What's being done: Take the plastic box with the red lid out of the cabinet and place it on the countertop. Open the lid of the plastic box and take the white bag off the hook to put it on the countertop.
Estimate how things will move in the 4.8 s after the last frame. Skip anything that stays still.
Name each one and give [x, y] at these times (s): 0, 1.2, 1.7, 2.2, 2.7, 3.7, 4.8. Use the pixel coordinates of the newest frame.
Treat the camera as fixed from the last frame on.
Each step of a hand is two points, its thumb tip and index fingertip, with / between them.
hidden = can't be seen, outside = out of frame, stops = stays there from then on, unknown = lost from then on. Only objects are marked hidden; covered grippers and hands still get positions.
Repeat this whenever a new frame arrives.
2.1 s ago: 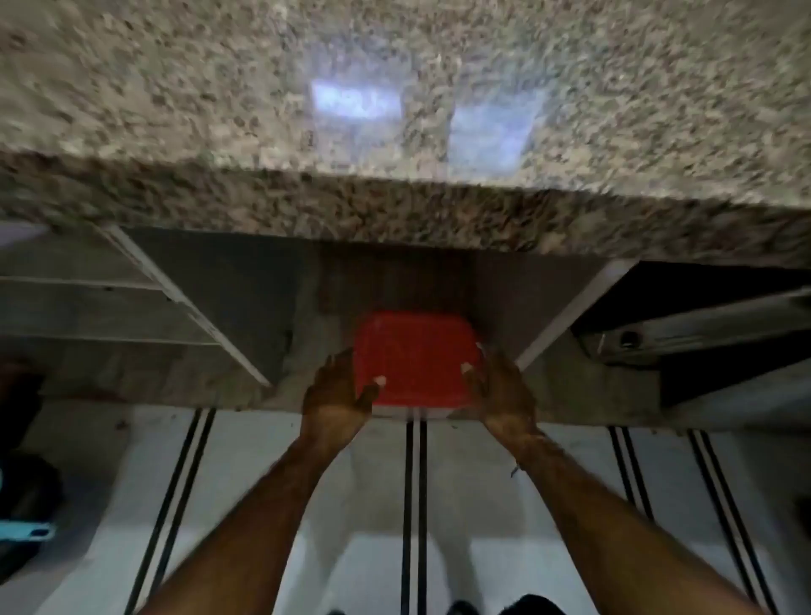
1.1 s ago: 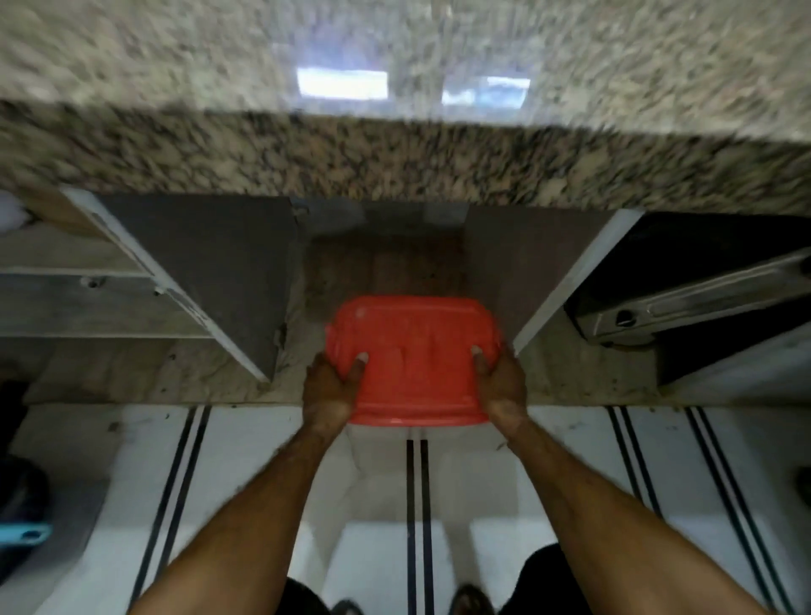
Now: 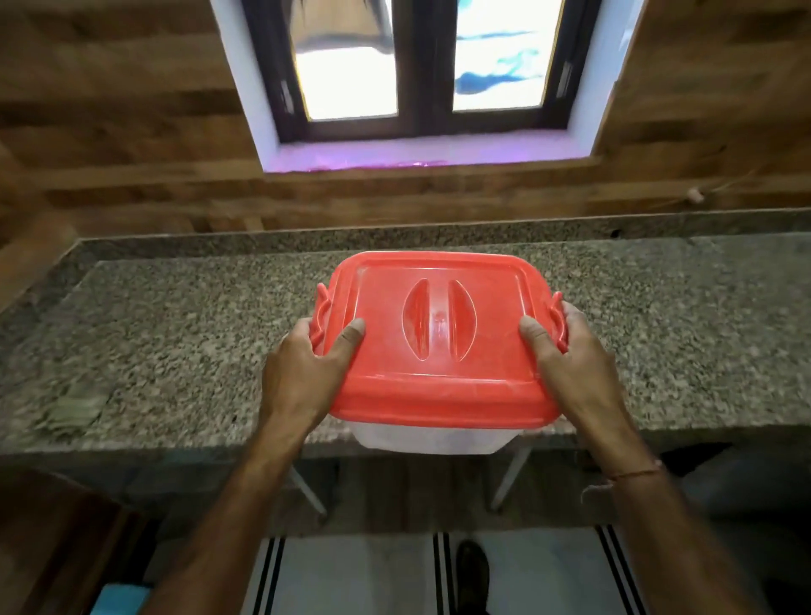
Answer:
red plastic lid: [440, 334] [428, 285] [425, 266] [436, 242] [589, 250] [557, 334] hidden
clear plastic box: [437, 412] [425, 296] [422, 284] stops
left hand: [357, 316]/[325, 314] [347, 273]/[361, 296] [376, 230]/[344, 235] [383, 213]/[347, 204] [534, 221]/[493, 210] [555, 254]/[509, 227] [172, 268]/[128, 252]
right hand: [524, 314]/[557, 293] [489, 270]/[484, 276] [490, 221]/[487, 233] [494, 207]/[513, 207] [645, 246]/[653, 247] [605, 327]/[622, 313] [255, 229]/[257, 220]

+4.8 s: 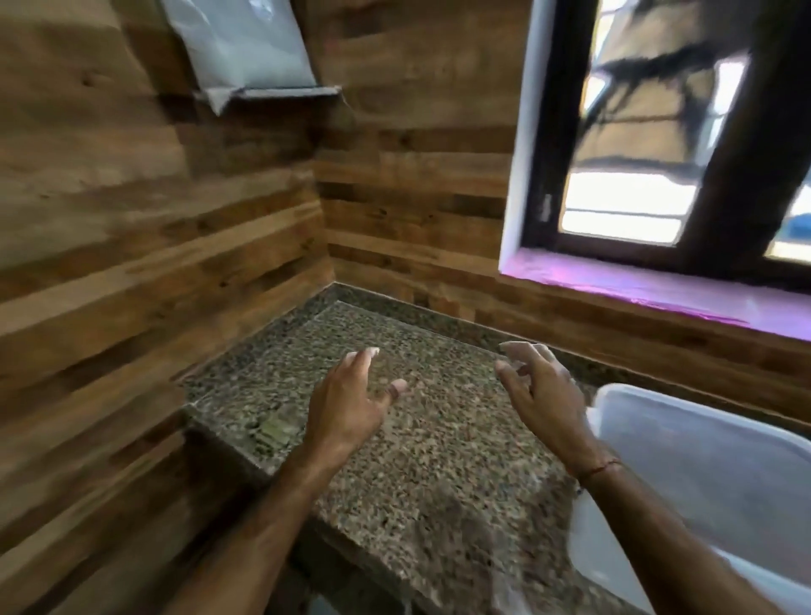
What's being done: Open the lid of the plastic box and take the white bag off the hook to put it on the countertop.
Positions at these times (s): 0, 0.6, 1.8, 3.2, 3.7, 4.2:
white zip bag: [245, 38] [245, 38] [232, 38] [437, 414] [432, 398] [432, 401]
left hand: [406, 378]/[375, 344] [270, 160]/[250, 134] outside [396, 383]/[381, 380] [351, 367]/[352, 366] [367, 392]/[358, 391]
right hand: [496, 363]/[498, 349] [335, 151]/[338, 140] outside [504, 370]/[497, 373] [340, 384]/[349, 382] [367, 378]/[373, 389]

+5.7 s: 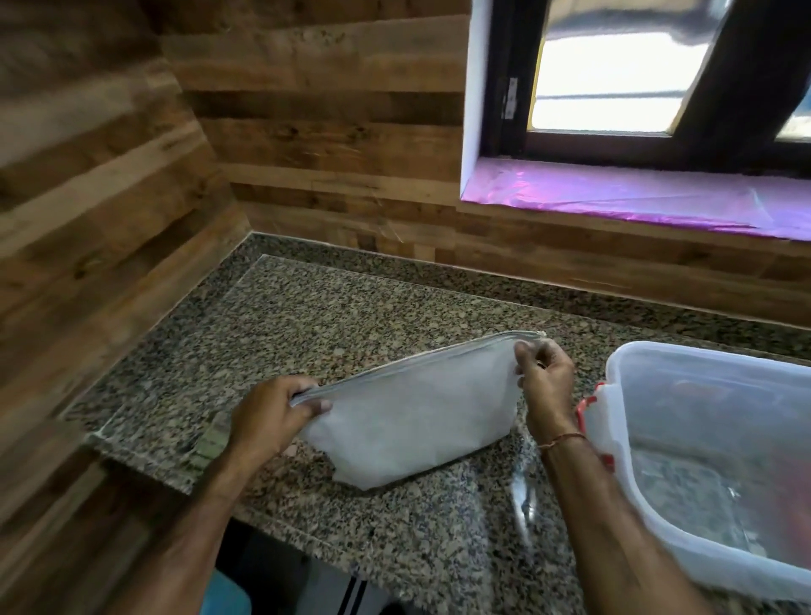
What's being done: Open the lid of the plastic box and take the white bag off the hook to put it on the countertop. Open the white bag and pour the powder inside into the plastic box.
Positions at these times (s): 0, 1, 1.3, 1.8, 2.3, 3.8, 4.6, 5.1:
white zip bag: [416, 412] [407, 421] [411, 446] [405, 457] [401, 452] [798, 425] [767, 437] [805, 421]
left hand: [332, 397]/[321, 394] [316, 434]/[313, 425] [281, 422]/[313, 451] [353, 425]/[365, 467] [356, 429]/[354, 435] [754, 395]/[666, 375] [663, 365]/[656, 362] [682, 312]/[668, 328]
right hand: [518, 345]/[519, 355] [511, 402]/[501, 407] [524, 396]/[510, 426] [454, 437]/[478, 449] [452, 418]/[466, 425] outside outside outside

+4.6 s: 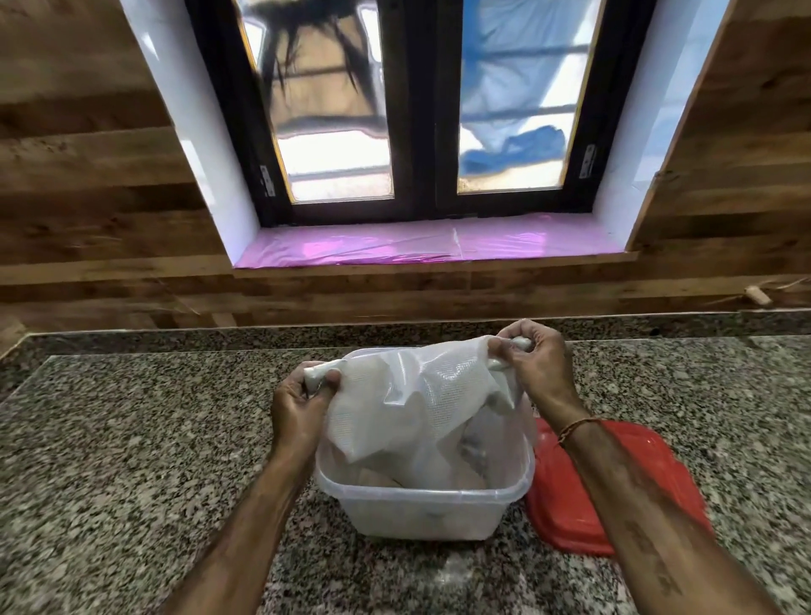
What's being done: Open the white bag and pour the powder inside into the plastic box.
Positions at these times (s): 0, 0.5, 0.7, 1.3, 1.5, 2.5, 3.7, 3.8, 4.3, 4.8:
white zip bag: [416, 406] [416, 387] [418, 385] [417, 382] [407, 384] [416, 394] stops
left hand: [337, 372]/[337, 371] [319, 330]/[319, 343] [314, 331]/[310, 334] [426, 313]/[415, 325] [403, 310]/[396, 326] [400, 328]/[389, 344] [416, 329]/[397, 339] [413, 321]/[394, 333] [428, 324]/[402, 338] [399, 324]/[369, 324]
right hand: [486, 343]/[498, 345] [504, 311]/[508, 319] [505, 305]/[506, 314] [499, 308]/[481, 311] [487, 371]/[482, 363] [484, 297]/[486, 304] [477, 363]/[480, 358] [499, 344]/[491, 355] [479, 325]/[487, 330] [423, 323]/[435, 325]

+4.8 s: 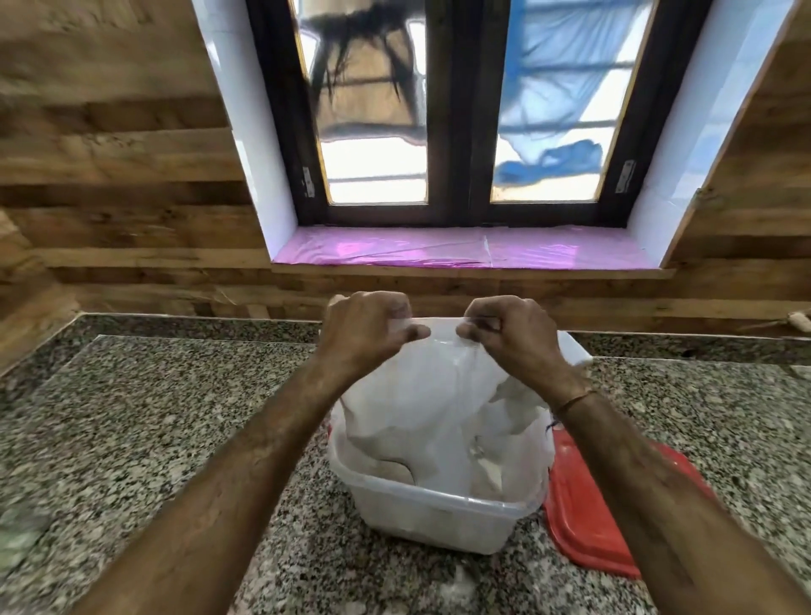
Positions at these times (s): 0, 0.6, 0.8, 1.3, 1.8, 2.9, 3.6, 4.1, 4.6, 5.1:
white zip bag: [444, 396] [445, 386] [446, 392] [448, 401] [436, 411] [425, 391] [412, 391] [405, 408] [414, 400] [422, 405]
left hand: [431, 322]/[402, 320] [412, 332]/[368, 288] [449, 337]/[364, 295] [437, 333]/[372, 262] [426, 359]/[420, 354] [393, 345]/[379, 350] [385, 346]/[370, 347] [378, 350]/[366, 353] [399, 349]/[381, 346] [400, 349]/[381, 346]
right hand: [454, 323]/[466, 325] [439, 318]/[451, 324] [452, 332]/[455, 334] [441, 338]/[444, 345] [436, 347]/[428, 338] [557, 323]/[544, 327] [443, 371]/[482, 353] [418, 405]/[444, 421] [461, 382]/[485, 376] [496, 362]/[520, 368]

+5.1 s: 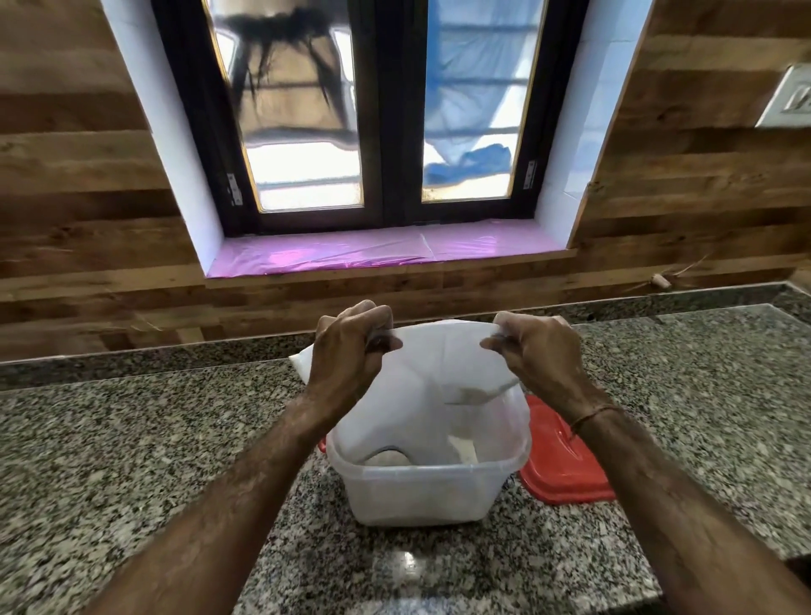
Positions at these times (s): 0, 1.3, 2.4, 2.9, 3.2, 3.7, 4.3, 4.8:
white zip bag: [424, 387] [425, 369] [430, 355] [435, 350] [429, 344] [432, 324] [361, 306] [172, 480]
left hand: [393, 339]/[384, 337] [347, 331]/[298, 325] [361, 359]/[355, 356] [381, 392]/[367, 380] [362, 385]/[356, 374] [359, 362]/[357, 351] [270, 308]/[265, 308] [86, 520]/[68, 511]
right hand: [482, 336]/[501, 338] [501, 345]/[500, 331] [500, 363]/[500, 359] [498, 352]/[497, 349] [500, 357]/[500, 348] [502, 334]/[498, 328] [442, 280]/[432, 283] [263, 432]/[262, 433]

